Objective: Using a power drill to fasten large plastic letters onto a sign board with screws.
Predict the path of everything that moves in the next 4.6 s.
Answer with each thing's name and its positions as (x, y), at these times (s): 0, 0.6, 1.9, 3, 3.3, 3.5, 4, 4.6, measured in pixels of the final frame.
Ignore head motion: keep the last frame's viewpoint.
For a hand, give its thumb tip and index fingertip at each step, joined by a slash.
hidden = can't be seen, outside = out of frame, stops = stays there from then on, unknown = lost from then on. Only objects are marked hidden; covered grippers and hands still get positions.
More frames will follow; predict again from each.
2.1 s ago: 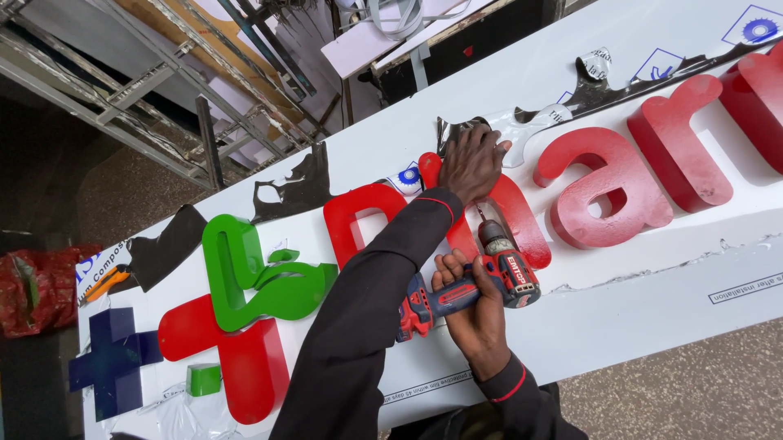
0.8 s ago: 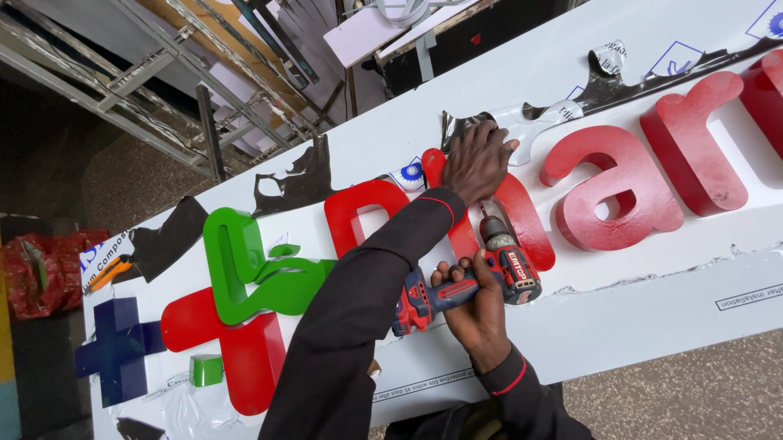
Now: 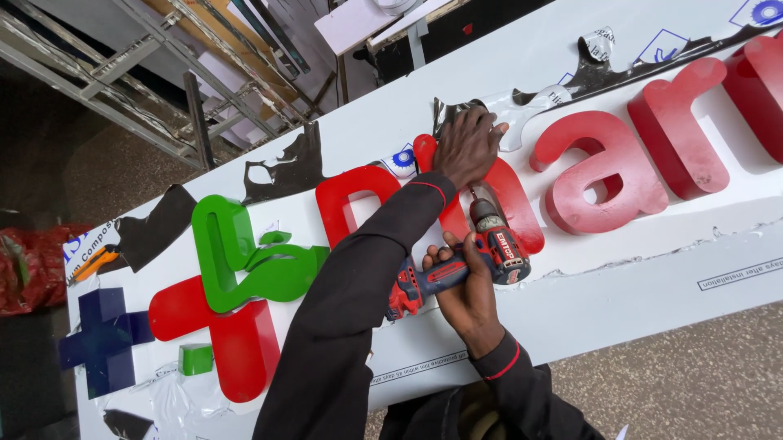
red and blue cordless drill: (487, 253) (505, 304) (445, 321) (433, 330) stops
small cardboard box of screws: hidden (351, 365) (335, 364) (336, 360) (329, 364) (339, 355) (340, 353) (322, 376)
left hand: (505, 124)/(494, 120) (445, 195)/(454, 189) (328, 368)/(333, 364) (338, 372)/(341, 328) (331, 353)/(330, 335) (340, 349)/(344, 348) (346, 346)/(345, 348) (332, 353)/(331, 352)
right hand: (472, 236)/(447, 238) (457, 307)/(461, 282) (413, 329)/(415, 304) (400, 340)/(401, 316) (403, 336)/(403, 309) (409, 332)/(409, 305) (403, 334)/(405, 319) (405, 335)/(406, 309)

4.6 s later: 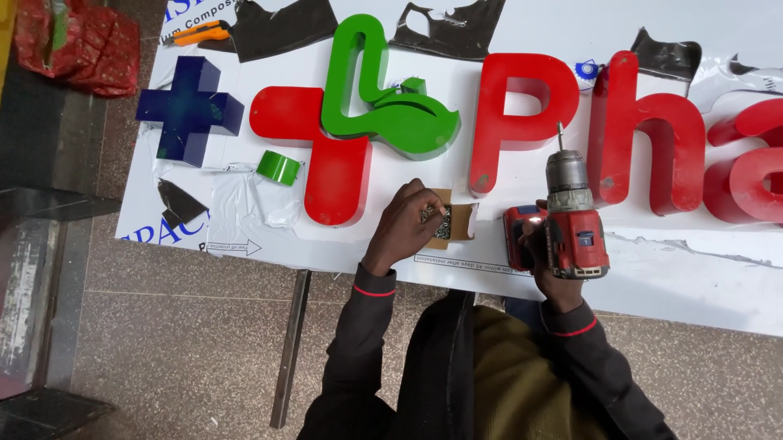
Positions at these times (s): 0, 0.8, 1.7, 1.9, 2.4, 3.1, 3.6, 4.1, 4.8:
red and blue cordless drill: (568, 230) (642, 267) outside outside outside outside outside outside outside
small cardboard box of screws: (448, 221) (509, 245) (666, 246) (669, 246) (643, 236) stops
small metal screw: hidden hidden hidden hidden (780, 260) outside outside outside outside
left hand: (438, 215)/(437, 215) (503, 250)/(499, 250) (693, 252)/(695, 252) (716, 248)/(717, 247) (771, 245)/(773, 238) outside outside outside outside/(782, 232)
right hand: (528, 227)/(540, 205) (590, 257)/(594, 243) outside outside outside outside outside outside outside

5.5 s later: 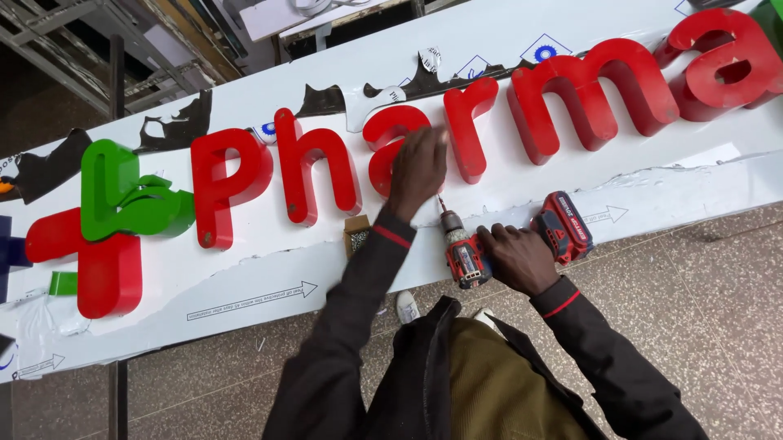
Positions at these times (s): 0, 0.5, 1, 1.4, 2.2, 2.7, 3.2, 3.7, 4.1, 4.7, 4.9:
red and blue cordless drill: (492, 251) (490, 254) (493, 252) (488, 249) (498, 253) (497, 252) (531, 262) (491, 265) (474, 265) (469, 254) (474, 257)
small cardboard box of screws: (357, 233) (357, 233) (357, 233) (357, 233) (357, 233) (357, 233) (357, 233) (373, 238) (377, 238) (364, 235) (364, 234)
left hand: (447, 144)/(447, 134) (457, 133)/(453, 122) (457, 136)/(454, 123) (452, 138)/(455, 123) (437, 219)/(425, 195) (429, 221)/(428, 207) (441, 269)/(445, 265) (367, 249)/(372, 241) (362, 244)/(366, 241) (348, 253)/(349, 236) (352, 249)/(352, 237)
right hand: (496, 261)/(482, 230) (494, 259)/(486, 241) (494, 257)/(490, 245) (492, 255)/(485, 239) (502, 260)/(483, 234) (503, 258)/(486, 236) (522, 282)/(523, 239) (472, 270)/(485, 246) (455, 263)/(469, 237) (459, 251)/(456, 244) (462, 255)/(461, 253)

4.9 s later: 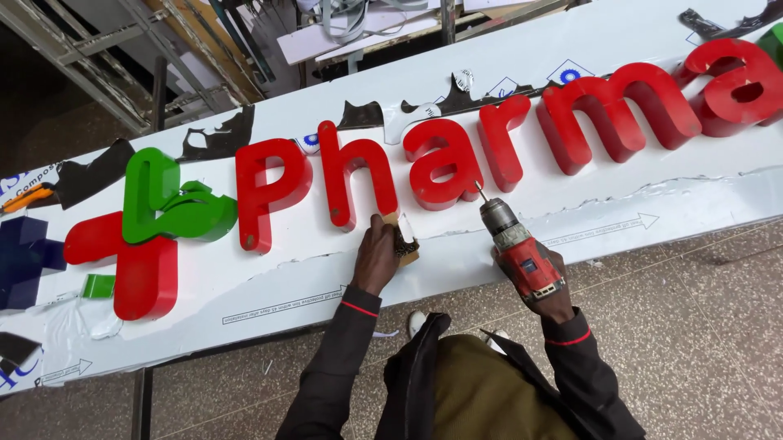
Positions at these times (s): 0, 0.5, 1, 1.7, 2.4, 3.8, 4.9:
red and blue cordless drill: (521, 253) (516, 249) (505, 255) (488, 274) (502, 277) (462, 285) (454, 280)
small cardboard box of screws: (400, 240) (341, 255) stops
small metal screw: hidden hidden hidden (417, 219) (436, 221) (423, 213) (427, 221)
left hand: (391, 253)/(391, 240) (335, 256)/(333, 256) (335, 244)/(337, 240) (410, 217)/(407, 212) (432, 215)/(427, 213) (426, 229)/(420, 212) (433, 165)/(434, 153)
right hand: (510, 251)/(508, 249) (501, 250)/(506, 258) (484, 261)/(488, 274) (473, 286)/(473, 254) (495, 292)/(494, 272) (461, 292)/(454, 260) (456, 283)/(452, 262)

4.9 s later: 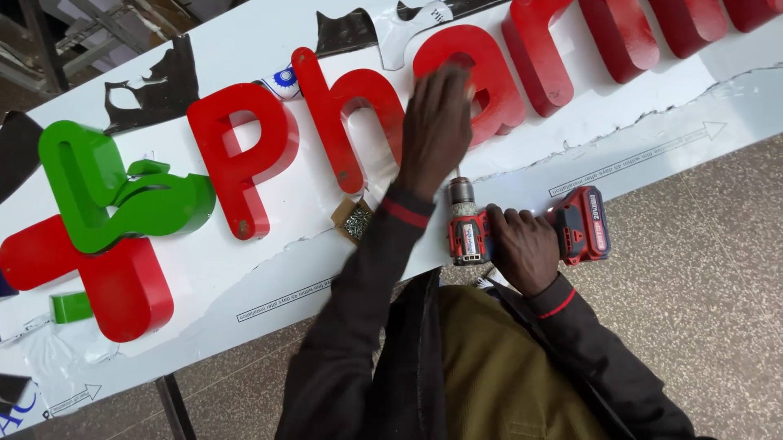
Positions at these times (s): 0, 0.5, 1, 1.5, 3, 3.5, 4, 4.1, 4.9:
red and blue cordless drill: (499, 232) (496, 232) (497, 231) (497, 228) (568, 347) (543, 279) (539, 273) (552, 267) (649, 248)
small cardboard box of screws: (355, 220) hidden hidden hidden (375, 198) (389, 210) stops
small metal screw: hidden hidden hidden hidden hidden hidden (472, 189) (482, 182) (551, 235)
left hand: (469, 97)/(470, 78) (506, 87)/(490, 61) (507, 88)/(493, 59) (503, 81)/(496, 57) (383, 208)/(380, 208) (393, 213)/(395, 213) (467, 179)/(472, 168) (476, 178)/(481, 166) (545, 237)/(550, 230)
right hand: (501, 235)/(495, 213) (501, 233)/(498, 229) (501, 230)/(499, 228) (502, 227)/(498, 223) (553, 354)/(566, 321) (531, 283)/(535, 259) (528, 286)/(534, 278) (539, 283)/(553, 280) (635, 281)/(630, 271)

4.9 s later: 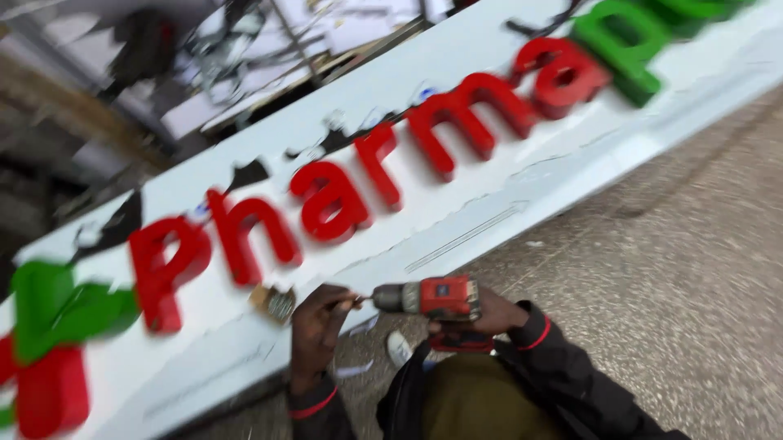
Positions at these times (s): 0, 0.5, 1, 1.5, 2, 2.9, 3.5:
red and blue cordless drill: (440, 302) (426, 321) (456, 266) (460, 249) stops
small metal screw: (356, 299) (361, 287) (398, 228) (405, 218) stops
left hand: (349, 302)/(356, 296) (357, 284)/(360, 282) (400, 229)/(402, 227) (406, 226)/(407, 216) (402, 224)/(403, 213) (387, 228)/(393, 198) (389, 231)/(392, 196)
right hand: (433, 331)/(431, 324) (426, 352)/(412, 303) (464, 263)/(435, 247) (465, 255)/(441, 235) (464, 256)/(443, 234) (459, 257)/(451, 248) (453, 249)/(452, 247)

